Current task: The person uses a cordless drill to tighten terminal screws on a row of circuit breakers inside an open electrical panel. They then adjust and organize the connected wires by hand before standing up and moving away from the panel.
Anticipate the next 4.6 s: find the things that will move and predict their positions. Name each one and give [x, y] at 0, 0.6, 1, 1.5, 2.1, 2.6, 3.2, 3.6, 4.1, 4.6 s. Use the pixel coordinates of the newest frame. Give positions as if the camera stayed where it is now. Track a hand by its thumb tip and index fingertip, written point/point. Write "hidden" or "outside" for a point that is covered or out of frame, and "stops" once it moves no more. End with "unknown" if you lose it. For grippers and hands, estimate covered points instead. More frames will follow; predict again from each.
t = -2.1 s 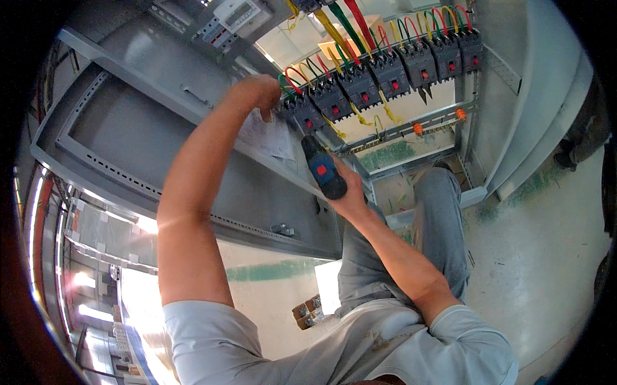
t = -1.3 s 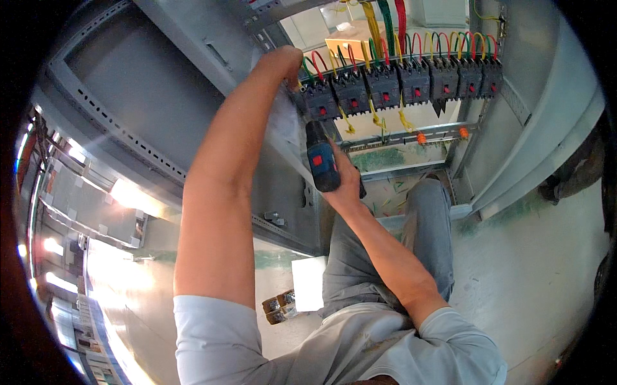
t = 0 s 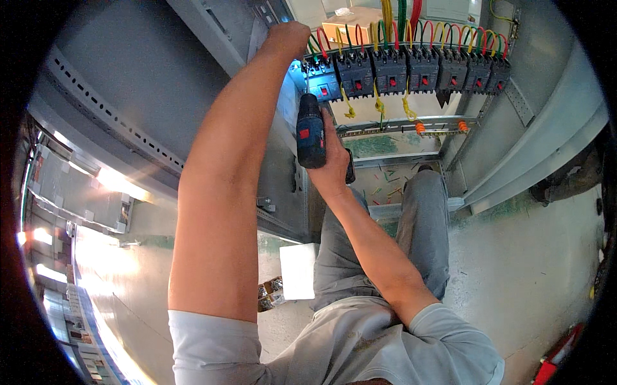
blue and black cordless drill: [309, 134] [311, 135] [313, 139] [313, 137] [308, 137] [311, 136] [308, 133] [306, 131] [302, 129] [494, 186]
left hand: [296, 55]/[297, 41] [297, 57]/[299, 43] [297, 56]/[297, 43] [296, 50]/[298, 48] [297, 50]/[298, 47] [302, 46]/[298, 44] [302, 47]/[299, 45] [300, 46]/[298, 46] [303, 47]/[291, 44] [321, 16]/[316, 25]
right hand: [306, 143]/[331, 108] [309, 148]/[332, 111] [310, 150]/[333, 114] [309, 150]/[334, 114] [310, 149]/[323, 123] [311, 147]/[323, 123] [307, 143]/[324, 115] [303, 142]/[320, 113] [297, 151]/[315, 119] [485, 200]/[507, 175]

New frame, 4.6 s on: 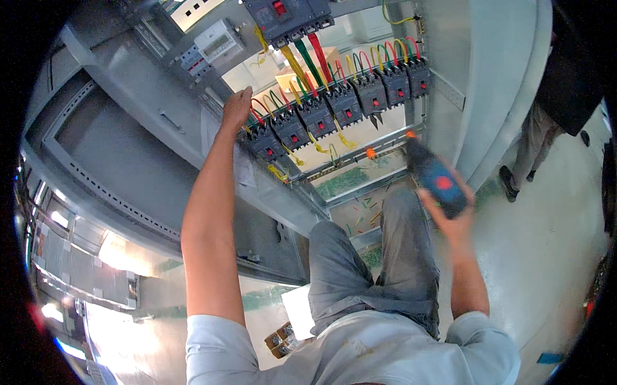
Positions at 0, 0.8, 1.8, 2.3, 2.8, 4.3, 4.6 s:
blue and black cordless drill: [437, 180] [430, 271] [429, 264] stops
left hand: [252, 87]/[253, 94] [239, 97]/[237, 115] [231, 107]/[240, 111] [308, 173]/[306, 165] [274, 144]/[274, 132] [277, 131]/[282, 120] [278, 130]/[278, 120]
right hand: [423, 197]/[439, 166] [422, 262]/[428, 254] [332, 123]/[324, 110] [239, 118]/[262, 112] [251, 116]/[268, 119] [270, 137]/[272, 119] [257, 134]/[265, 120]

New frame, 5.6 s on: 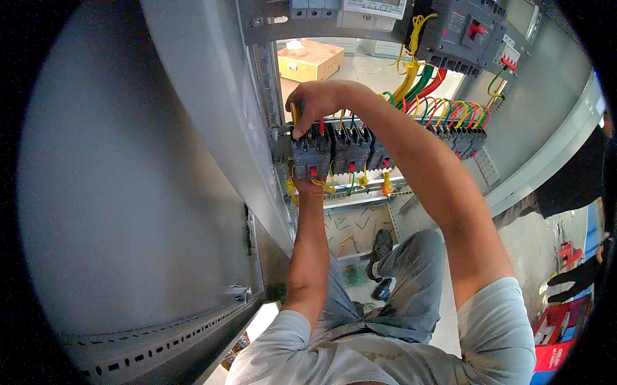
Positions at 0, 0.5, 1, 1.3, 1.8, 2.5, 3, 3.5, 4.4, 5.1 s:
left hand: [290, 155]/[298, 137] [292, 145]/[300, 129] [291, 146]/[300, 130] [288, 146]/[298, 128] [287, 157]/[297, 134] [293, 143]/[302, 128] [290, 142]/[301, 127] [305, 140]/[314, 126] [307, 143]/[314, 131] [278, 106]/[272, 103]
right hand: [299, 139]/[294, 112] [300, 138]/[295, 109] [301, 143]/[302, 115] [299, 144]/[300, 123] [298, 138]/[295, 118] [318, 132]/[304, 93] [320, 140]/[323, 109] [316, 143]/[324, 119] [340, 101]/[333, 83] [352, 147]/[349, 132]

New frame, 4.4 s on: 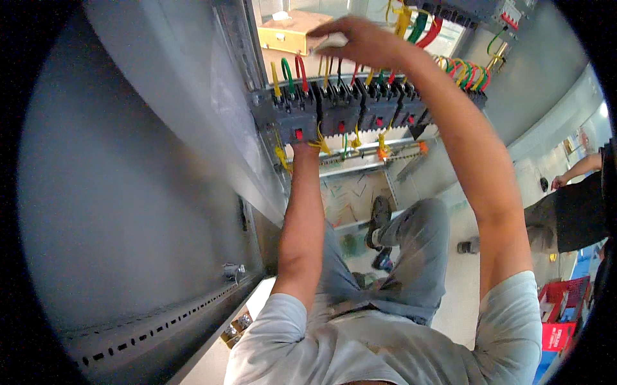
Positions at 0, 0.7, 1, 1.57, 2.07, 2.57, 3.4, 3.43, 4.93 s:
left hand: [294, 109]/[300, 95] [256, 69]/[250, 67] [258, 58]/[261, 52] [272, 65]/[259, 52] [265, 64]/[262, 58] [275, 62]/[266, 51] [262, 66]/[253, 58] [260, 66]/[255, 58] [302, 72]/[307, 74]
right hand: [323, 59]/[315, 41] [339, 105]/[334, 90] [288, 80]/[285, 49] [257, 64]/[284, 79] [257, 73]/[281, 84] [264, 67]/[277, 79] [267, 66]/[290, 85] [264, 61]/[286, 80] [372, 126]/[362, 130]

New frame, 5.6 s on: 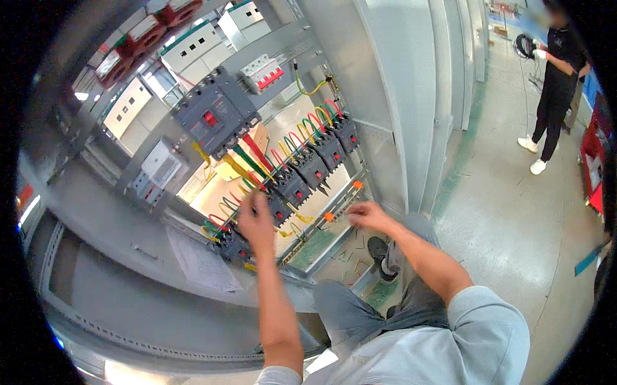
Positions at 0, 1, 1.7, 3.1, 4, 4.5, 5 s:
blue and black cordless drill: [419, 279] [419, 279] [419, 279] [472, 228] [544, 119] [526, 90] [520, 70]
left hand: [264, 196]/[259, 191] [353, 292]/[349, 284] [356, 271]/[353, 268] [510, 163]/[515, 177] [526, 55]/[528, 60] [505, 38]/[507, 43] [497, 26]/[498, 30]
right hand: [350, 217]/[349, 217] [450, 238]/[451, 237] [440, 246]/[442, 247] [523, 215]/[515, 230] [535, 84]/[539, 86] [517, 64]/[519, 63] [515, 49]/[512, 45]

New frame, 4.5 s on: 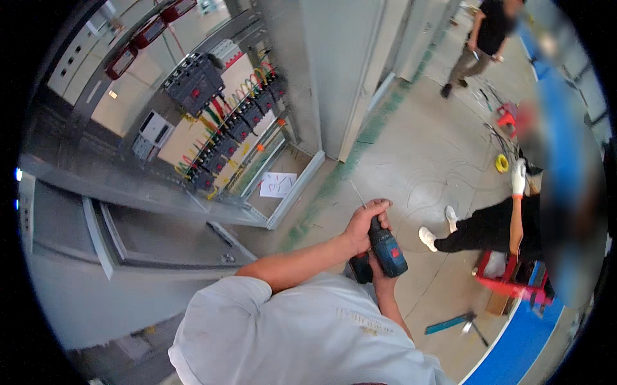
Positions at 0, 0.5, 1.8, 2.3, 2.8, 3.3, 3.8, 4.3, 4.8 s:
blue and black cordless drill: [386, 250] [414, 201] [411, 197] [406, 200] [369, 225] [374, 226] [364, 287] [390, 287] [398, 312]
left hand: [386, 203]/[389, 204] [406, 146]/[409, 147] [404, 140]/[407, 142] [402, 142]/[407, 144] [350, 190]/[354, 182] [337, 255]/[324, 241] [345, 294]/[352, 287] [374, 307]/[384, 297] [397, 335]/[400, 327]
right hand: [369, 255]/[386, 241] [410, 204]/[417, 183] [411, 192]/[418, 170] [407, 200]/[413, 177] [382, 235]/[377, 208] [376, 266]/[374, 246] [369, 327]/[368, 296] [401, 325]/[400, 293] [433, 340]/[415, 325]

